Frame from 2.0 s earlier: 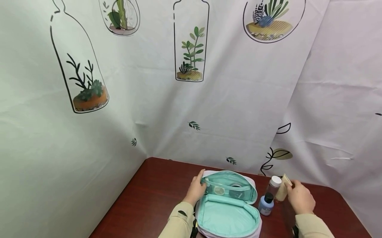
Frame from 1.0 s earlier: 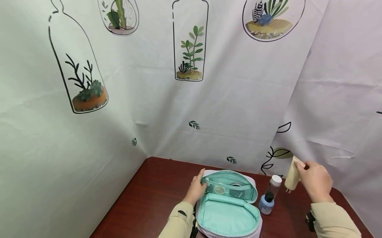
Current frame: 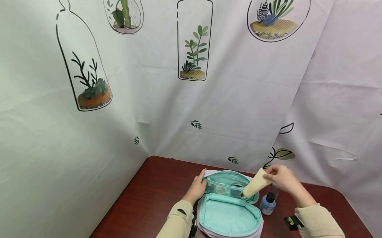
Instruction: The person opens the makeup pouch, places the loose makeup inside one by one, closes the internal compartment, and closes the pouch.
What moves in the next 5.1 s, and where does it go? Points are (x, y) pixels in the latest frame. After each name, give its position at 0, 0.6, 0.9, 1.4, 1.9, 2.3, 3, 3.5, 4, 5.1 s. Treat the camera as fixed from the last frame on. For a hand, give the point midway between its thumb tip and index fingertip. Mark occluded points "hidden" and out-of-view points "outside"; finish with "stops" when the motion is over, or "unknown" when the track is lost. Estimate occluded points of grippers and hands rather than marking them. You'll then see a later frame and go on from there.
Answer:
cream cosmetic tube: (256, 184) (233, 196) (227, 198) (225, 205) stops
clear bottle with white cap: (275, 190) (275, 190) (275, 190) (275, 190) (275, 190) (275, 190) (275, 190) (275, 188) (276, 188) (254, 181)
right hand: (266, 179) (244, 195) (237, 198) (241, 210) (243, 212) (262, 192) (270, 192) (277, 185) (279, 181) (256, 172)

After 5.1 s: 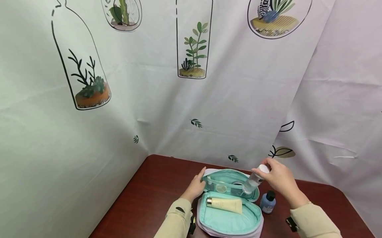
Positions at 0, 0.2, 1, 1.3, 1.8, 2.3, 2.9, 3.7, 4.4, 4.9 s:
clear bottle with white cap: (255, 180) (246, 190) (220, 205) (219, 209) (219, 214) stops
blue bottle with black cap: (268, 203) (268, 203) (268, 203) (268, 203) (268, 203) (268, 203) (267, 203) (268, 200) (228, 213) (219, 221)
right hand: (256, 171) (250, 178) (234, 206) (233, 212) (235, 222) (237, 212) (266, 200) (268, 197) (236, 213) (228, 226)

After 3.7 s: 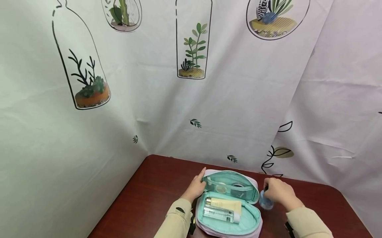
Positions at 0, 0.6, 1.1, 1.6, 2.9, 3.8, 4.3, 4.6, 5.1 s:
blue bottle with black cap: (266, 199) (227, 211) (218, 219) (228, 221) stops
left hand: (203, 176) (203, 175) (203, 175) (203, 175) (254, 195) (241, 194) (238, 194) (236, 193) (231, 192)
right hand: (266, 196) (235, 213) (227, 226) unknown

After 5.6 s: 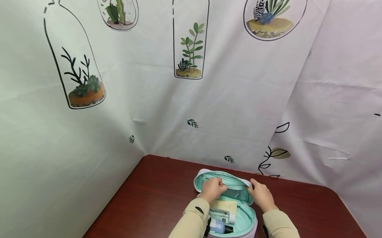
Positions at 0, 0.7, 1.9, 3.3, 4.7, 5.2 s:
left hand: (218, 191) (200, 186) (195, 187) (200, 193) (223, 201) (222, 201)
right hand: (249, 191) (249, 190) (249, 201) (253, 201) (244, 192) (247, 192)

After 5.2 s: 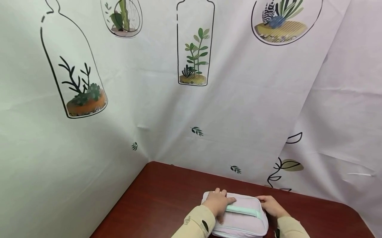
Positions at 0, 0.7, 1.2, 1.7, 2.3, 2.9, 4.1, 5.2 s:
right hand: (255, 206) (254, 205) (256, 206) (256, 207) (263, 211) (265, 213) stops

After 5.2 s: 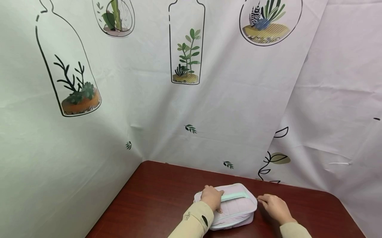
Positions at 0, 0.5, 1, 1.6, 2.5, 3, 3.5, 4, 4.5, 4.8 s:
left hand: (221, 206) (221, 205) (219, 207) (219, 209) (219, 200) (217, 199) (220, 202) (222, 221) stops
right hand: (258, 204) (258, 206) (256, 207) (253, 206) (248, 205) (244, 209) stops

